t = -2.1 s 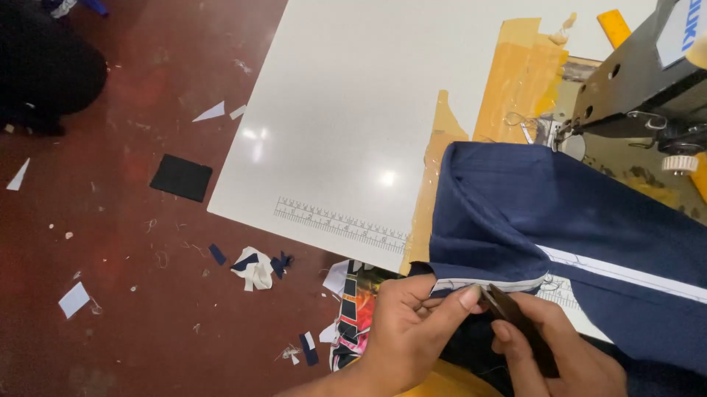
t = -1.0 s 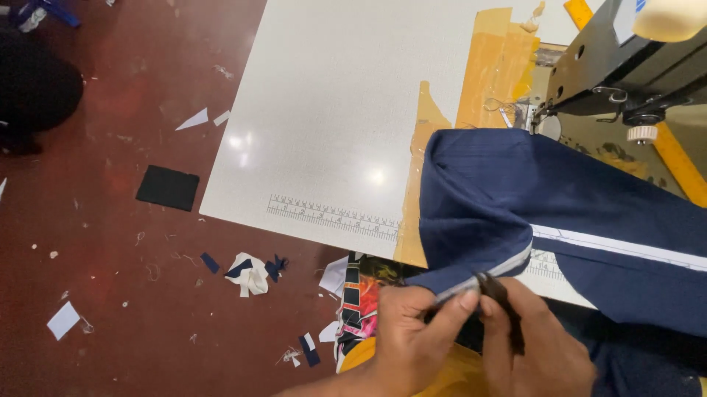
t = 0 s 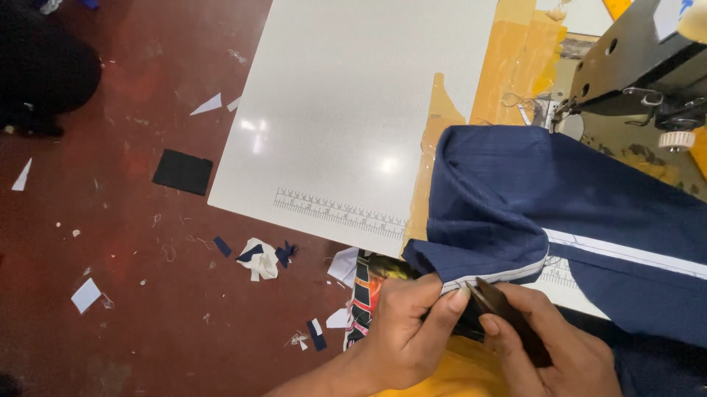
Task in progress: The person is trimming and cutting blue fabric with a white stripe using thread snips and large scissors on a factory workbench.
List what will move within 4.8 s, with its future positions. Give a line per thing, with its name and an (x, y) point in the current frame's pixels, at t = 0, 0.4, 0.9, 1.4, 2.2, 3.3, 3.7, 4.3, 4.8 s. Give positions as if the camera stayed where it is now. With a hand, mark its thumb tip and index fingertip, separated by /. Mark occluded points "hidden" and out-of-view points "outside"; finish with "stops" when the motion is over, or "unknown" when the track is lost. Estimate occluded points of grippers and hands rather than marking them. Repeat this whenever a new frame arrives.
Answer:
navy blue fabric with white stripe: (552, 204) (548, 200) (523, 203) (520, 199) (515, 195) (511, 195) stops
dark thread snips: (510, 315) (514, 306) (504, 314) (500, 309) (487, 300) (484, 299) (473, 314) (479, 295) (478, 291)
left hand: (459, 294)/(433, 322) (455, 290)/(429, 324) (453, 288)/(455, 286) (451, 288)/(448, 291) (443, 279)/(448, 269) (435, 281)/(435, 273) (432, 278)/(408, 255) (435, 272)/(431, 262) (437, 277)/(431, 269)
right hand: (491, 318)/(485, 299) (497, 307)/(498, 283) (490, 317)/(489, 297) (485, 311)/(485, 288) (472, 304)/(473, 283) (469, 303)/(469, 291) (461, 326)/(460, 308) (465, 301)/(465, 285) (462, 294)/(462, 277)

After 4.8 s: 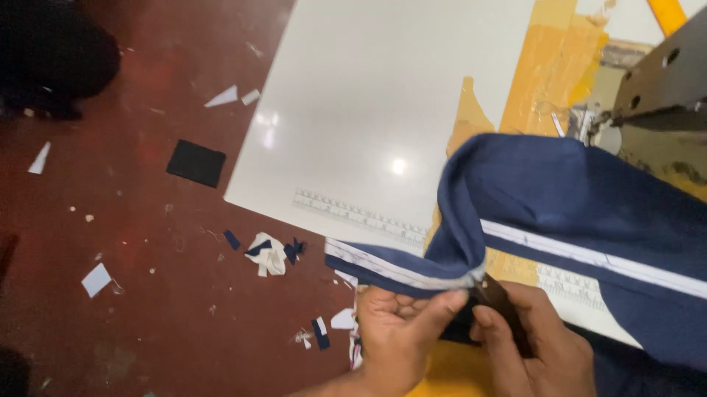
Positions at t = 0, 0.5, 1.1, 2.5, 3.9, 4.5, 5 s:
navy blue fabric with white stripe: (541, 212) (511, 209) (528, 211) (512, 208) (527, 215) stops
dark thread snips: (503, 309) (499, 296) (483, 302) (476, 293) (486, 311) (481, 309) (479, 312)
left hand: (461, 292)/(455, 283) (414, 260)/(390, 222) (449, 275)/(442, 258) (447, 277)/(444, 278) (426, 279)/(437, 256) (445, 289)/(447, 278) (442, 288)/(444, 274)
right hand: (486, 311)/(486, 293) (481, 297)/(479, 296) (470, 306)/(466, 291) (459, 297)/(453, 286) (468, 314)/(471, 298) (465, 312)/(465, 296) (464, 316)/(466, 301)

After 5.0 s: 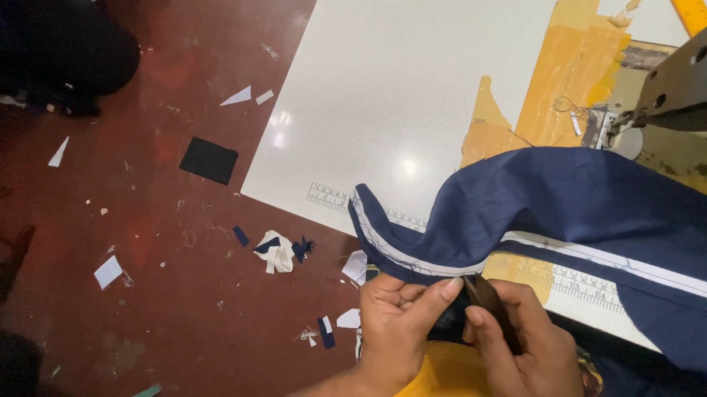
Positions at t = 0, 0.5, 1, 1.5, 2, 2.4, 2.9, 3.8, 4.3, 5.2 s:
navy blue fabric with white stripe: (539, 214) (541, 213) (540, 214) (539, 214) (539, 214) (540, 215) (544, 227) (543, 228) (542, 230) (557, 230)
dark thread snips: (490, 309) (493, 308) (492, 310) (495, 310) (496, 311) (494, 310) (501, 314) (501, 306) (501, 313) (530, 285)
left hand: (454, 283)/(456, 270) (455, 285)/(455, 270) (457, 288)/(459, 284) (455, 289)/(455, 279) (457, 289)/(457, 281) (457, 288)/(457, 273) (422, 271)/(411, 228) (464, 291)/(461, 298) (462, 290)/(429, 323) (472, 290)/(469, 291)
right hand: (475, 313)/(477, 298) (476, 313)/(475, 298) (476, 311)/(479, 296) (475, 312)/(476, 301) (479, 315)/(477, 301) (476, 313)/(473, 305) (483, 312)/(481, 306) (487, 309)/(481, 300) (486, 318)/(482, 307) (516, 293)/(511, 281)

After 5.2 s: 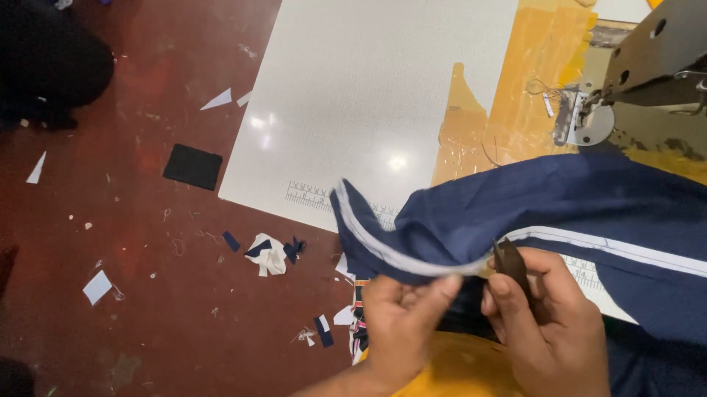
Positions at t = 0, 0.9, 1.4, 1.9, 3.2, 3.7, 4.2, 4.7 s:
navy blue fabric with white stripe: (536, 214) (529, 222) (533, 221) (533, 223) (534, 223) (536, 233) (549, 232) (550, 230)
dark thread snips: (513, 270) (505, 298) (501, 295) (496, 295) (499, 297) (509, 287) (521, 293) (523, 295)
left hand: (456, 278)/(454, 279) (467, 272)/(459, 255) (468, 276)/(459, 267) (464, 282)/(455, 269) (462, 283)/(453, 271) (450, 261)/(437, 236) (492, 271)/(492, 265) (493, 273)/(475, 304)
right hand: (499, 279)/(494, 267) (490, 306)/(487, 288) (486, 300)/(486, 282) (480, 299)/(477, 290) (484, 301)/(479, 292) (497, 292)/(491, 281) (507, 298)/(500, 283) (507, 300)/(499, 286)

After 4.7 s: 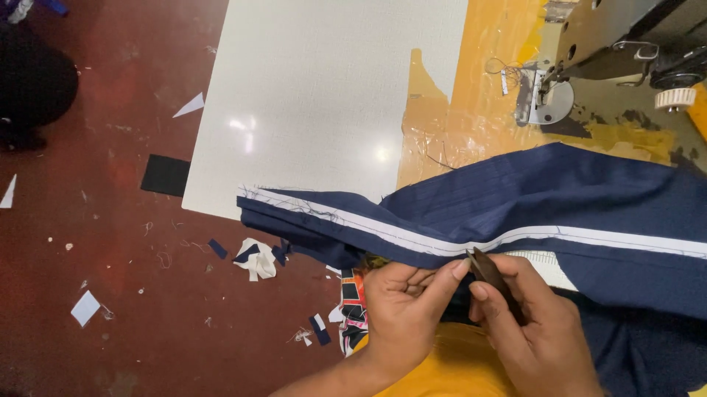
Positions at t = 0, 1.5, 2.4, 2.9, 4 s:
navy blue fabric with white stripe: (514, 216) (514, 212) (511, 213) (514, 212) (531, 223)
left hand: (462, 264)/(446, 297) (458, 265)/(466, 264) (451, 269)/(459, 290) (449, 270)/(456, 290) (460, 265)/(456, 260)

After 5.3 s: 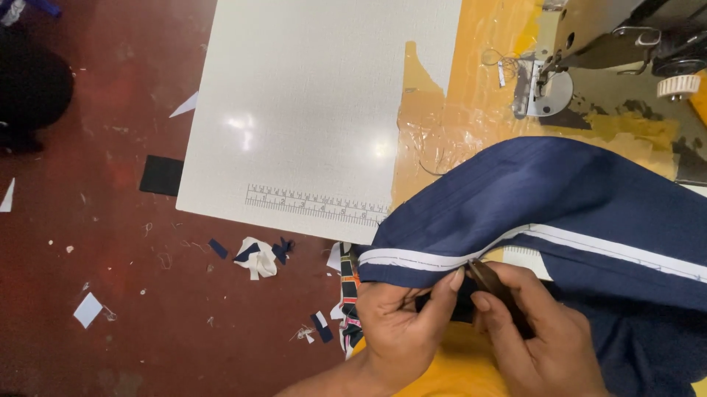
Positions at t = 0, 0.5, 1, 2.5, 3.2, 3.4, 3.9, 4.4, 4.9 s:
navy blue fabric with white stripe: (536, 215) (540, 215) (535, 224) (535, 228) (540, 229) (538, 232) (537, 238) (545, 245) (547, 256)
dark thread snips: (498, 293) (496, 284) (500, 287) (501, 293) (495, 292) (508, 275) (505, 293) (503, 299) (505, 303)
left hand: (456, 273)/(454, 289) (468, 280)/(461, 289) (461, 270)/(440, 235) (465, 274)/(465, 271) (463, 275)/(431, 318) (481, 294)/(475, 288) (465, 269)/(442, 245) (465, 271)/(433, 313) (469, 277)/(440, 315)
right hand: (484, 301)/(476, 278) (485, 294)/(475, 288) (485, 294)/(478, 273) (486, 301)/(478, 282) (481, 299)/(477, 284) (502, 280)/(506, 250) (491, 298)/(488, 279) (486, 306)/(488, 286) (484, 310)/(485, 289)

